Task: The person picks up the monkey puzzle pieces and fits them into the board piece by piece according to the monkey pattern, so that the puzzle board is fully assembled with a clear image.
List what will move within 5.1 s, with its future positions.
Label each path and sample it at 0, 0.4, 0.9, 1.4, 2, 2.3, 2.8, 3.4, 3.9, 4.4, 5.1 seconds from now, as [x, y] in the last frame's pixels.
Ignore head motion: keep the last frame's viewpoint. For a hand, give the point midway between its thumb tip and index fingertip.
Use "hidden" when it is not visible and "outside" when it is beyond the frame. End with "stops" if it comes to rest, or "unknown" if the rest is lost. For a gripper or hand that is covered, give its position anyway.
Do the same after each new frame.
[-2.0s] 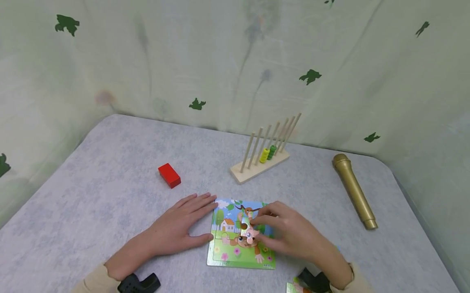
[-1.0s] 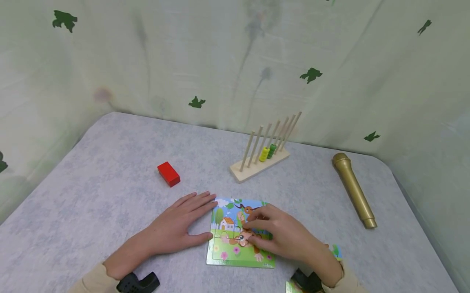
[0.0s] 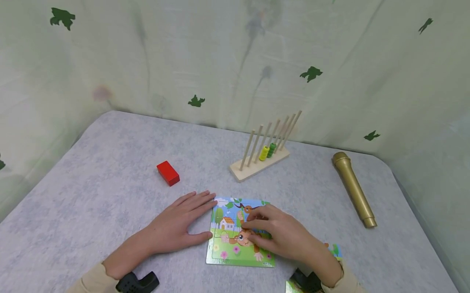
right hand: [238, 233] [238, 233] [241, 232] [252, 231] [274, 233] [284, 235] [299, 236] [307, 235] [314, 234] [317, 238] [318, 250]

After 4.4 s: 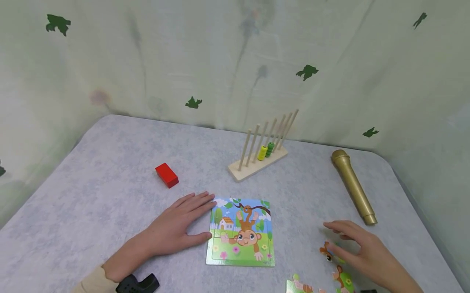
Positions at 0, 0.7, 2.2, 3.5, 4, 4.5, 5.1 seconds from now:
puzzle piece with monkey eye and blue sky: [331, 251] [333, 251] [329, 244] [326, 240] [324, 239] [323, 239] [320, 235]
right hand: [318, 236] [318, 249] [325, 245] [322, 244] [321, 244] [319, 243] [316, 238]

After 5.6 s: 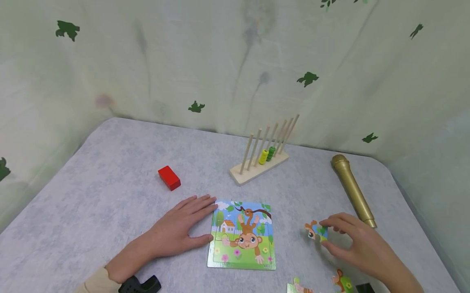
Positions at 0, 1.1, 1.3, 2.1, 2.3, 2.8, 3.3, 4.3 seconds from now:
puzzle piece with monkey eye and blue sky: [316, 232] [292, 216] [286, 214] [270, 225] [269, 227] [263, 229] [259, 232] [258, 233]
right hand: [313, 235] [291, 219] [287, 217] [269, 224] [266, 226] [261, 231] [255, 234] [253, 234]

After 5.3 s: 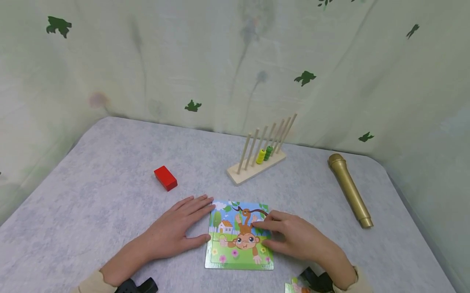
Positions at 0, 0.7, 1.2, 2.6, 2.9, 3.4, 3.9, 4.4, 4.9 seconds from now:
green puzzle piece with flowers: [297, 288] [297, 288] [297, 288] [297, 288] [299, 287] [298, 282] [298, 280] [299, 278] [299, 275]
right hand: [251, 235] [269, 244] [276, 259] [280, 292] outside [280, 287] [279, 284] [279, 278] [280, 273]

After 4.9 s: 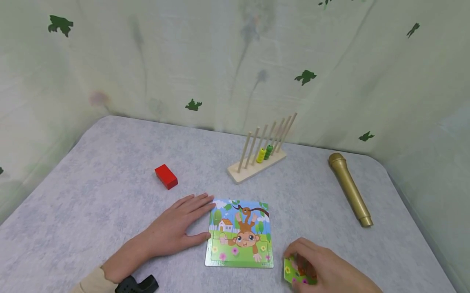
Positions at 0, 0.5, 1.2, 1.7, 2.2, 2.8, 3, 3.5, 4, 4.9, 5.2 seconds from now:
green puzzle piece with flowers: [298, 273] [297, 270] [295, 268] [293, 264] [291, 264] [290, 264] [290, 264] [289, 261] [284, 255] [258, 245] [248, 247]
right hand: [280, 271] [279, 268] [277, 266] [275, 262] [273, 262] [273, 262] [273, 262] [272, 259] [268, 253] [241, 241] [234, 245]

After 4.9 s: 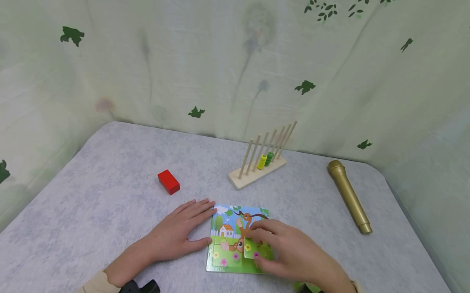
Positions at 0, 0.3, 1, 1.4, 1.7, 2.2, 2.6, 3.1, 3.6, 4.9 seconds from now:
green puzzle piece with flowers: [258, 249] [249, 251] [235, 253] [230, 256] [228, 256] stops
right hand: [242, 246] [235, 249] [223, 254] [218, 259] stops

